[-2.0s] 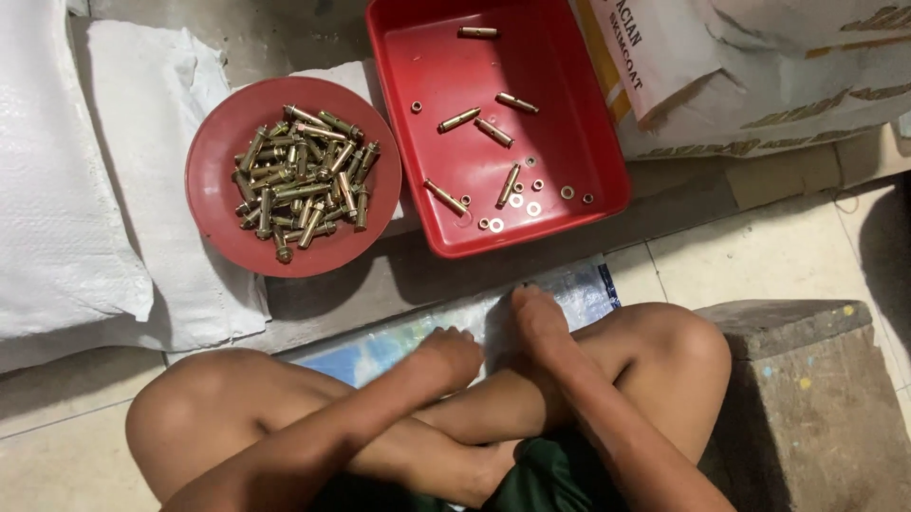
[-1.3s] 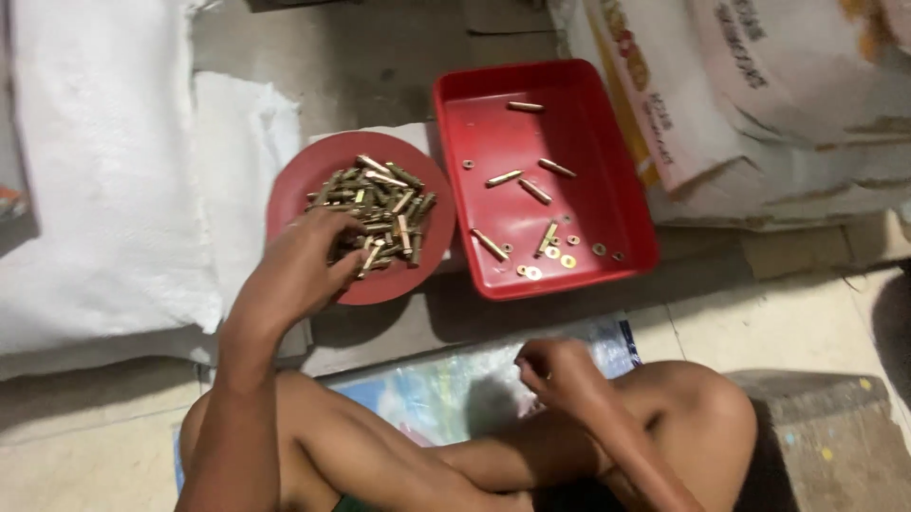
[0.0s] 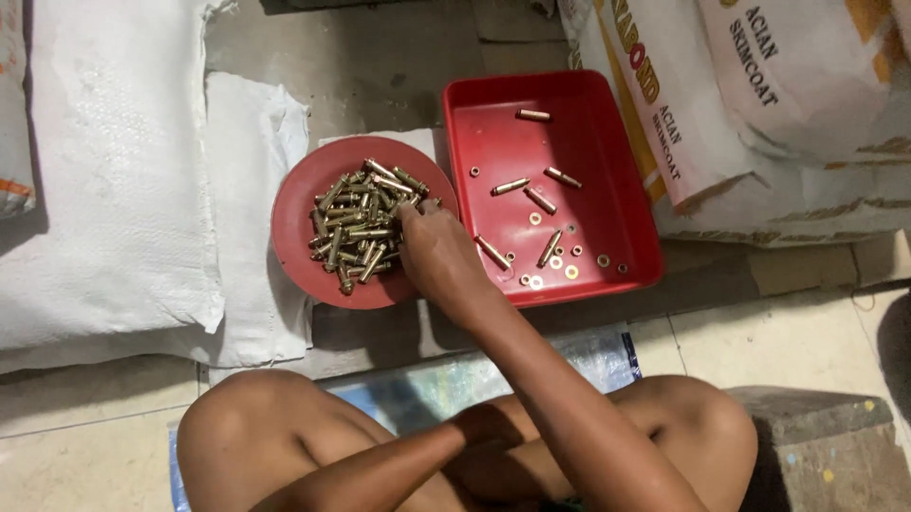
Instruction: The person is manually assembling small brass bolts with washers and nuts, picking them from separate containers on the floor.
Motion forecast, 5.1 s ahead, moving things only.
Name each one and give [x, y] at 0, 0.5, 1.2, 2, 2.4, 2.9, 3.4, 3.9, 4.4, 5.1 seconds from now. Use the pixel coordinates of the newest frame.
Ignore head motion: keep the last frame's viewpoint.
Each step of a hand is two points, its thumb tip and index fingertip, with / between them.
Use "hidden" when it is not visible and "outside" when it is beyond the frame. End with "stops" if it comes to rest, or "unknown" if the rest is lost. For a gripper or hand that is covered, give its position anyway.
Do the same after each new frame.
brass anchor bolt: hidden hidden [502, 225] [536, 220] [527, 225] [534, 229] [535, 224] [535, 224] [528, 219] [526, 220]
left hand: [467, 394]/[466, 398] [492, 395]/[487, 398] [447, 269]/[463, 247] [522, 229]/[537, 221] [518, 229]/[532, 229] [514, 233]/[532, 235] [518, 233]/[530, 225] [520, 235]/[530, 227] [527, 227]/[534, 215] [523, 226]/[533, 214]
right hand: [410, 246]/[406, 222] [412, 255]/[417, 228] [500, 244]/[491, 197] [560, 220]/[555, 213] [550, 229]/[544, 217] [558, 228]/[554, 209] [560, 229]/[550, 226] [561, 225]/[559, 198] [553, 230]/[549, 207] [550, 234]/[548, 213]

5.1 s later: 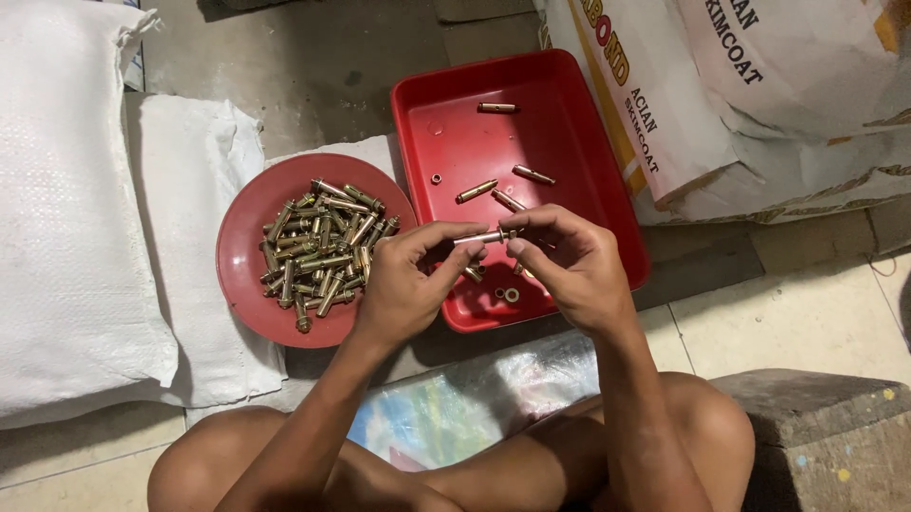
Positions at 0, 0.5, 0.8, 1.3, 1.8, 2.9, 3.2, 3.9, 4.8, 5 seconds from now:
brass anchor bolt: [483, 238] [474, 242] [476, 250] [475, 251] [476, 250] [477, 262] [484, 265] [458, 236] [485, 253] [490, 249]
small brass nut: [511, 233] [503, 239] [497, 243] [497, 245] [496, 247] [504, 263] [500, 265] [485, 203] stops
left hand: [477, 247]/[487, 231] [474, 251]/[482, 231] [487, 254]/[489, 260] [481, 263]/[479, 247] [477, 263]/[476, 250] [498, 259]/[487, 294] [475, 254]/[472, 290] [499, 243]/[498, 238] [463, 255]/[491, 234] [467, 251]/[482, 223]
right hand: [513, 248]/[509, 225] [507, 248]/[499, 233] [498, 255]/[498, 213] [500, 250]/[495, 240] [497, 258]/[492, 233] [504, 278]/[500, 258] [488, 276]/[495, 258] [501, 236]/[496, 216] [508, 253]/[503, 223] [515, 253]/[513, 240]

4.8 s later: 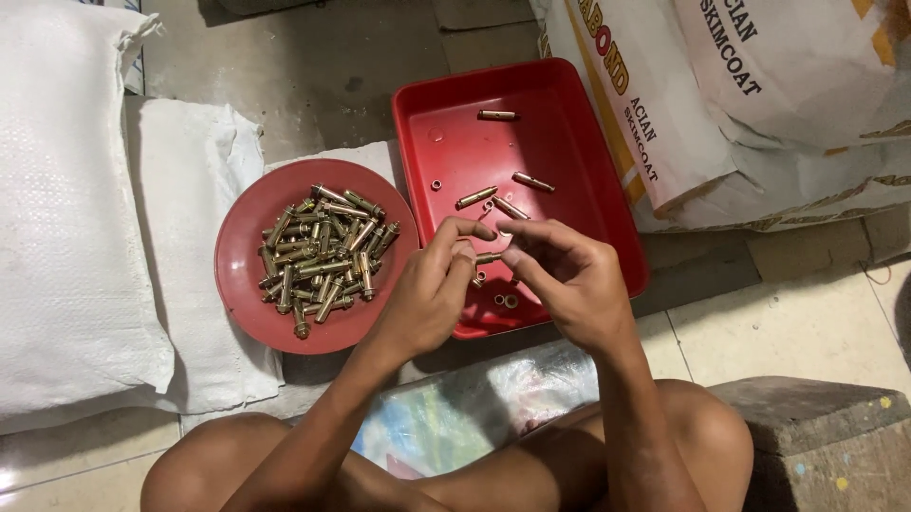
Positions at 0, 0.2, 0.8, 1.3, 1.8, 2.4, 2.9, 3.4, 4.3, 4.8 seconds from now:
brass anchor bolt: [484, 257] [489, 253] [528, 227] stops
brass anchor bolt: hidden hidden hidden hidden [356, 259] [449, 263] [475, 255] [468, 255] stops
left hand: [463, 260]/[490, 239] [467, 255]/[482, 228] [472, 240]/[464, 174] [297, 283]/[303, 252] [346, 257]/[351, 238] [446, 282]/[455, 256] [470, 258]/[483, 264] [470, 258]/[477, 251] [474, 263]/[481, 247] [467, 257]/[468, 242]
right hand: [507, 258]/[502, 228] [515, 258]/[513, 245] [555, 216]/[574, 176] [395, 316]/[384, 299] [360, 294]/[374, 282] [478, 275]/[463, 255] [500, 252]/[490, 238] [494, 255]/[485, 259] [497, 255]/[493, 262] [502, 257]/[496, 254]

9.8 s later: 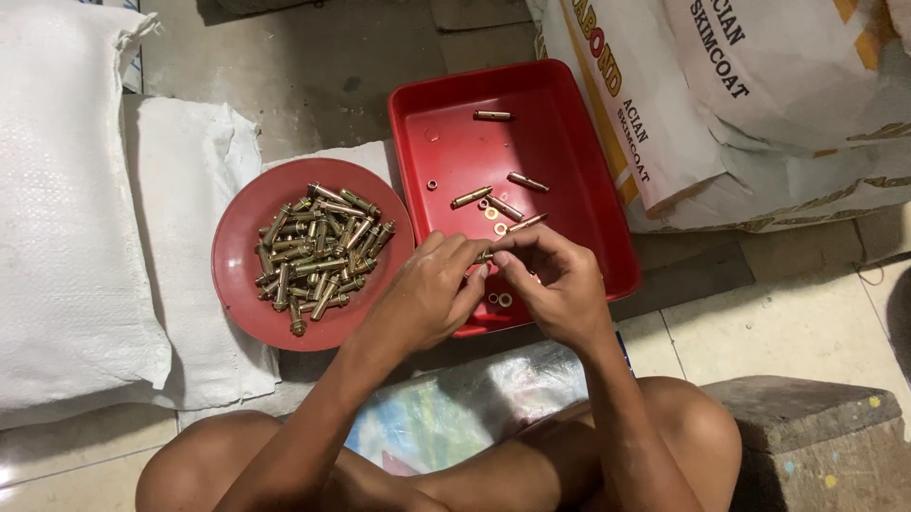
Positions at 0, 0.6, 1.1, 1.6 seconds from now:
left hand: [484, 272]/[491, 251] [475, 247]/[491, 249] [471, 253]/[489, 214] [459, 231]/[479, 206]
right hand: [502, 264]/[496, 251] [502, 248]/[507, 238] [484, 276]/[482, 260] [504, 253]/[500, 238]

